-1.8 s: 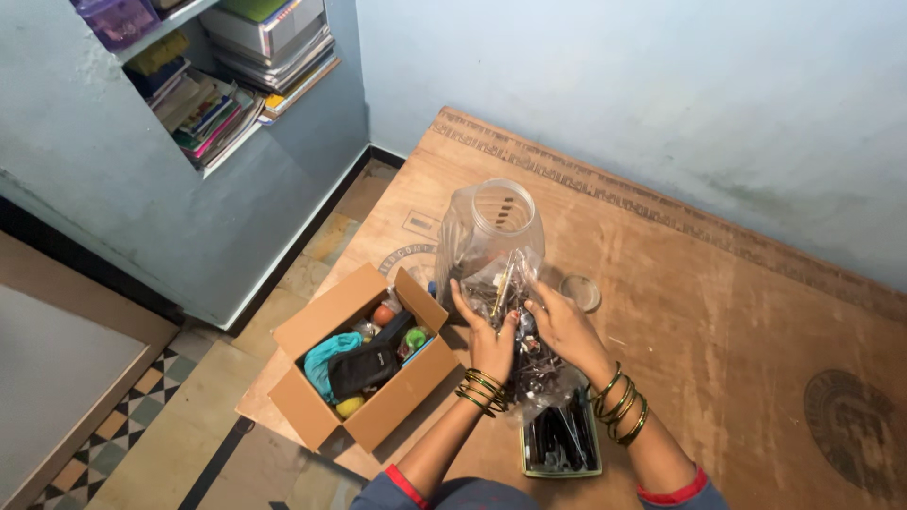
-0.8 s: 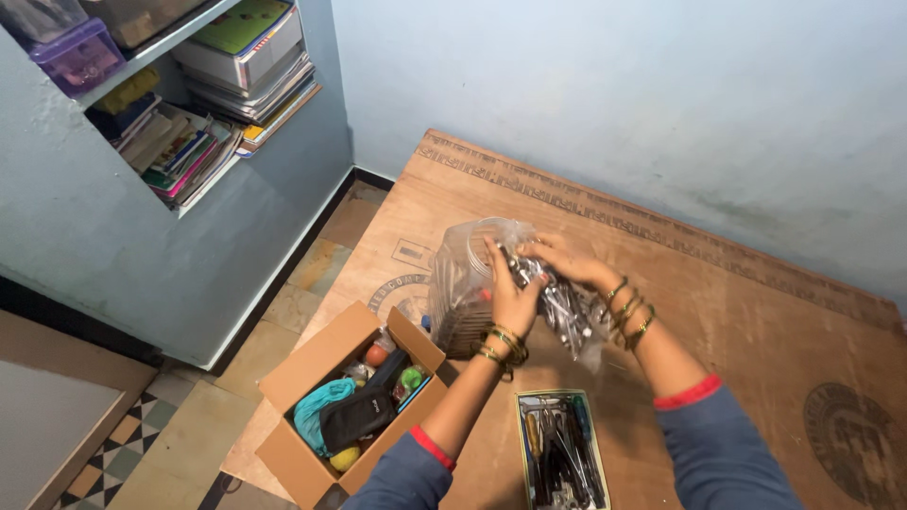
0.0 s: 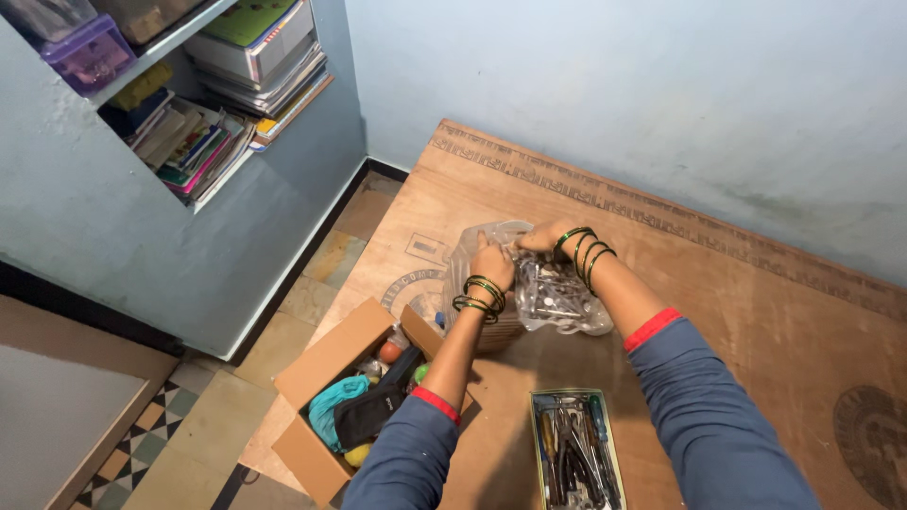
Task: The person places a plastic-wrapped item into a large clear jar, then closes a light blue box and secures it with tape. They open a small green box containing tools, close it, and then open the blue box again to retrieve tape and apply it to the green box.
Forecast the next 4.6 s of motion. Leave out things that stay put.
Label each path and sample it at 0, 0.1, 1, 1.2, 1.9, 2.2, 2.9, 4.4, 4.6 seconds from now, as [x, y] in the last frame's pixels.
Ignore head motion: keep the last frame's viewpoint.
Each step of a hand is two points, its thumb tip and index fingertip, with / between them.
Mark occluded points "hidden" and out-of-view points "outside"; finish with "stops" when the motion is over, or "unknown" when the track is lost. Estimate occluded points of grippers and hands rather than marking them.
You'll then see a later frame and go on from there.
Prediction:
clear plastic bag of metal hardware: [553, 290] [551, 293] [546, 297] [548, 291] [533, 270] [535, 262] [524, 255] [506, 258] [503, 253]
left hand: [505, 245]/[498, 242] [505, 246]/[501, 242] [519, 265]/[521, 256] [526, 288]/[519, 258] [510, 249]/[516, 249] [510, 248]/[516, 244] [515, 275]/[502, 244] [502, 272]/[487, 265] [504, 267]/[487, 231]
right hand: [517, 242]/[534, 243] [516, 245]/[531, 251] [524, 251]/[541, 249] [531, 244]/[544, 243] [556, 287]/[542, 254] [559, 268]/[557, 241] [543, 250]/[556, 190] [526, 262]/[517, 243] [526, 256]/[521, 240]

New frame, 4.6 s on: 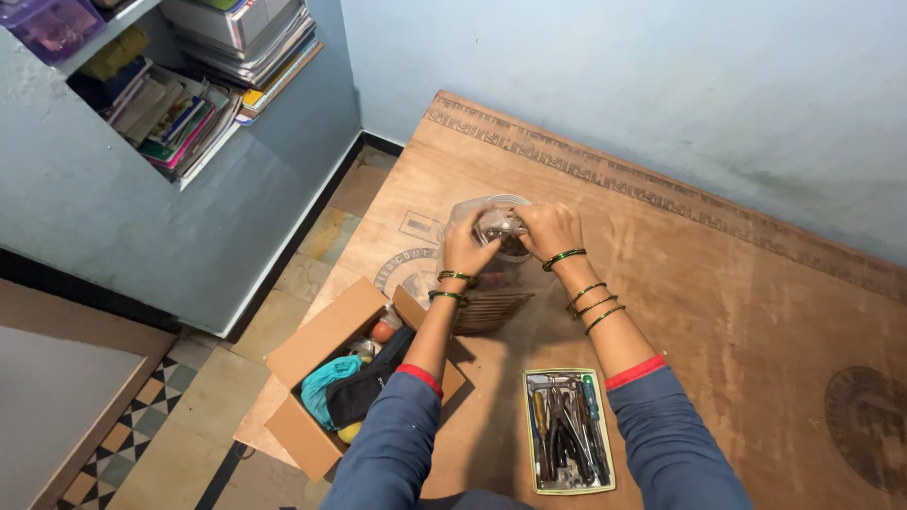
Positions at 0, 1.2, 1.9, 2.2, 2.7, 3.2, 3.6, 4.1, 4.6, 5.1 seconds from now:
clear plastic bag of metal hardware: [500, 229] [502, 232] [524, 301] [528, 326] [524, 331] [526, 332] [518, 330] [510, 328] [509, 325] [535, 335]
large clear plastic jar: [492, 269] [485, 253] [524, 285] [533, 314] [536, 338] [521, 340] [513, 346] [506, 339] [509, 329] [519, 326]
left hand: [501, 244]/[485, 207] [505, 279]/[484, 201] [513, 317]/[508, 260] [515, 346]/[512, 284] [515, 357]/[513, 297] [517, 367]/[516, 306] [513, 368]/[513, 306] [505, 355]/[505, 298] [505, 349]/[503, 291] [501, 348]/[501, 289]
right hand: [524, 232]/[519, 216] [512, 223]/[508, 224] [525, 286]/[522, 282] [523, 313]/[521, 312] [522, 342]/[527, 338] [497, 310]/[504, 305] [499, 312]/[508, 304] [503, 293]/[512, 290] [498, 287]/[505, 285] [505, 389]/[515, 360]

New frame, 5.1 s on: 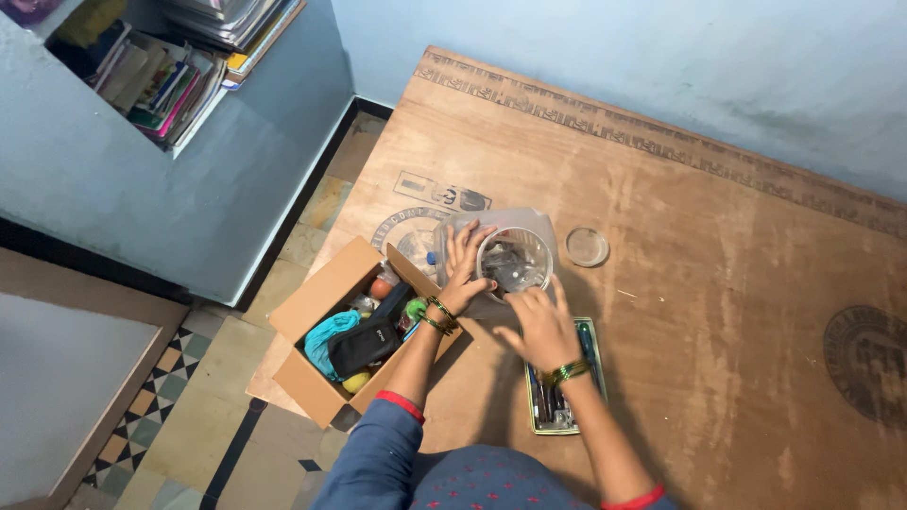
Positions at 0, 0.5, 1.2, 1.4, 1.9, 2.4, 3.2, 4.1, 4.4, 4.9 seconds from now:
large clear plastic jar: [502, 254] [493, 214] [496, 184] [493, 179] [495, 177] [500, 192] [514, 261] [514, 265] [508, 238] [510, 216]
left hand: [495, 290]/[492, 232] [481, 218]/[466, 184] [488, 179]/[465, 135] [487, 162]/[463, 121] [486, 147]/[461, 112] [489, 211]/[465, 170] [512, 266]/[510, 222] [500, 256]/[504, 227] [460, 263]/[455, 239] [481, 295]/[468, 274]
right hand: [501, 328]/[509, 300] [500, 242]/[505, 206] [502, 185]/[503, 122] [498, 171]/[498, 106] [497, 160]/[499, 96] [504, 212]/[510, 162] [515, 333]/[524, 303] [500, 327]/[502, 296] [499, 296]/[508, 251] [508, 236]/[521, 187]

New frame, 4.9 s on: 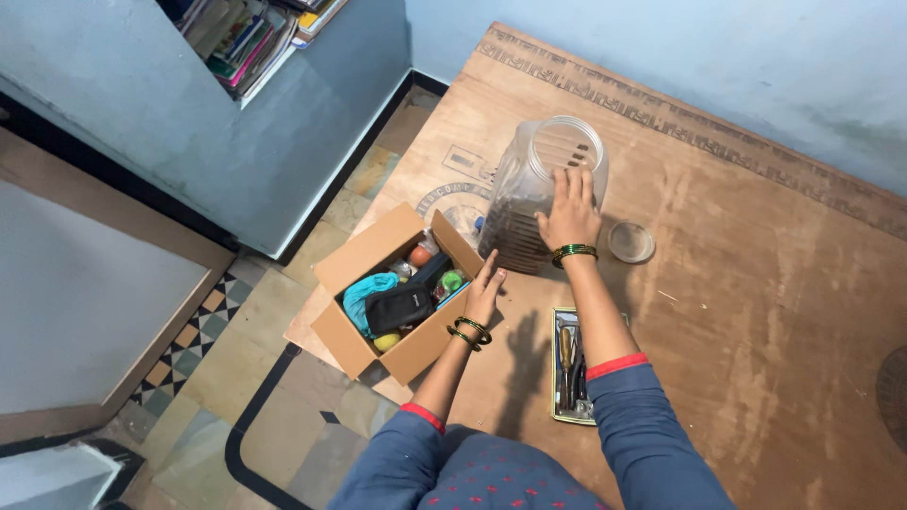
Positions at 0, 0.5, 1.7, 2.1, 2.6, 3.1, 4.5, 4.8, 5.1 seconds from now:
light blue cardboard box: [401, 295] [401, 295] [396, 299] [378, 288] [380, 280] [382, 277] [388, 277] stops
left hand: [504, 271]/[494, 249] [511, 325]/[498, 296] [347, 349]/[329, 354] [329, 332]/[339, 322] [366, 337]/[348, 310] [386, 333]/[386, 328] [373, 335]/[375, 303] [373, 324]/[376, 306] [380, 320]/[377, 302]
right hand: [539, 215]/[559, 167] [532, 323]/[555, 282] [441, 353]/[449, 357] [406, 337]/[424, 322] [419, 342]/[410, 311] [449, 289]/[456, 272] [402, 329]/[440, 275] [394, 328]/[419, 271] [398, 338]/[411, 276]

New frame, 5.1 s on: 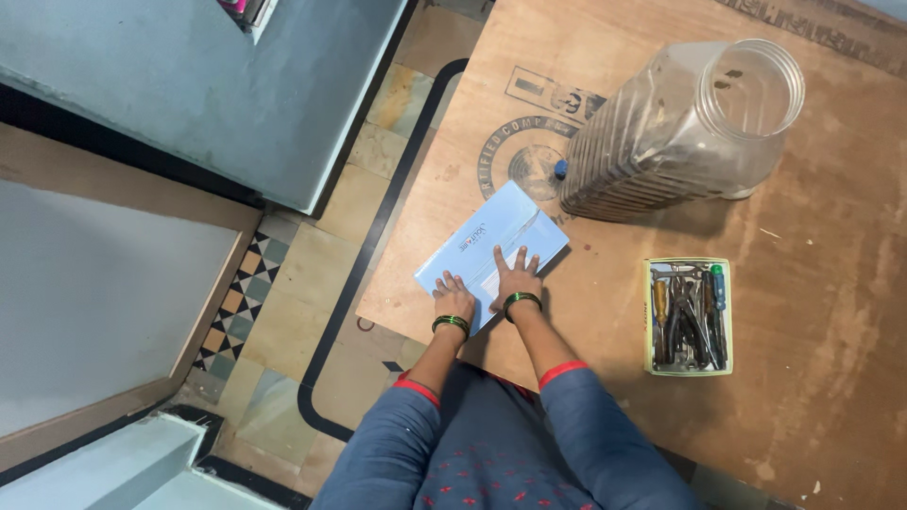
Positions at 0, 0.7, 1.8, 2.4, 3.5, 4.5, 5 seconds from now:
left hand: [462, 291]/[455, 270] [469, 293]/[467, 270] [461, 305]/[473, 278] [467, 285]/[466, 272] [498, 226]/[493, 227] [501, 250]/[502, 238] [494, 248]/[490, 236]
right hand: [492, 314]/[498, 244] [495, 313]/[499, 246] [494, 314]/[506, 268] [545, 264]/[563, 226] [546, 319]/[537, 314] [538, 289]/[544, 263] [563, 247]/[563, 226]

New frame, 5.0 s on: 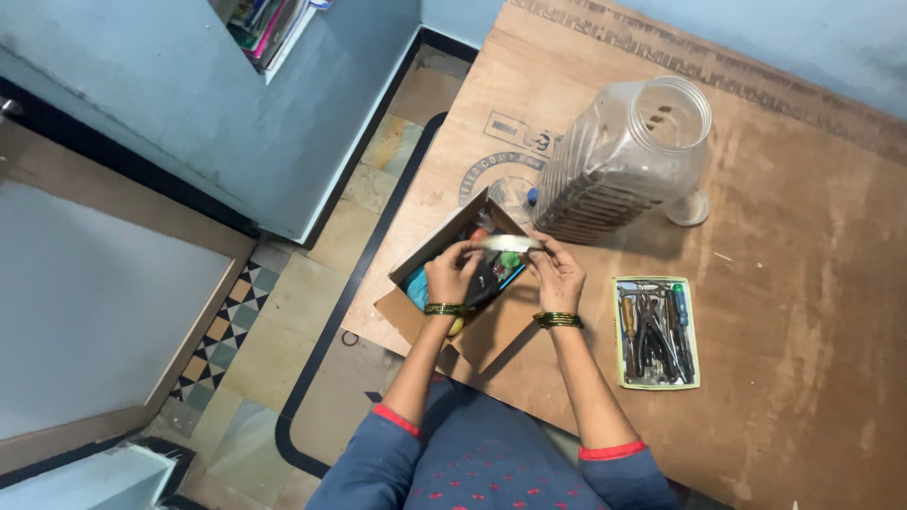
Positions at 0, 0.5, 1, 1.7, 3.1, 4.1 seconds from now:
roll of white tape: [507, 244] [545, 274] [618, 303] [659, 260] [590, 282] [635, 286]
left hand: [478, 255]/[474, 245] [516, 275]/[526, 266] [601, 328]/[619, 296] [655, 281]/[664, 245] [596, 314]/[599, 258] [606, 295]/[629, 270]
right hand: [536, 252]/[536, 234] [571, 280]/[569, 261] [623, 296]/[628, 268] [660, 256]/[645, 242] [627, 303]/[629, 284] [655, 306]/[656, 291]

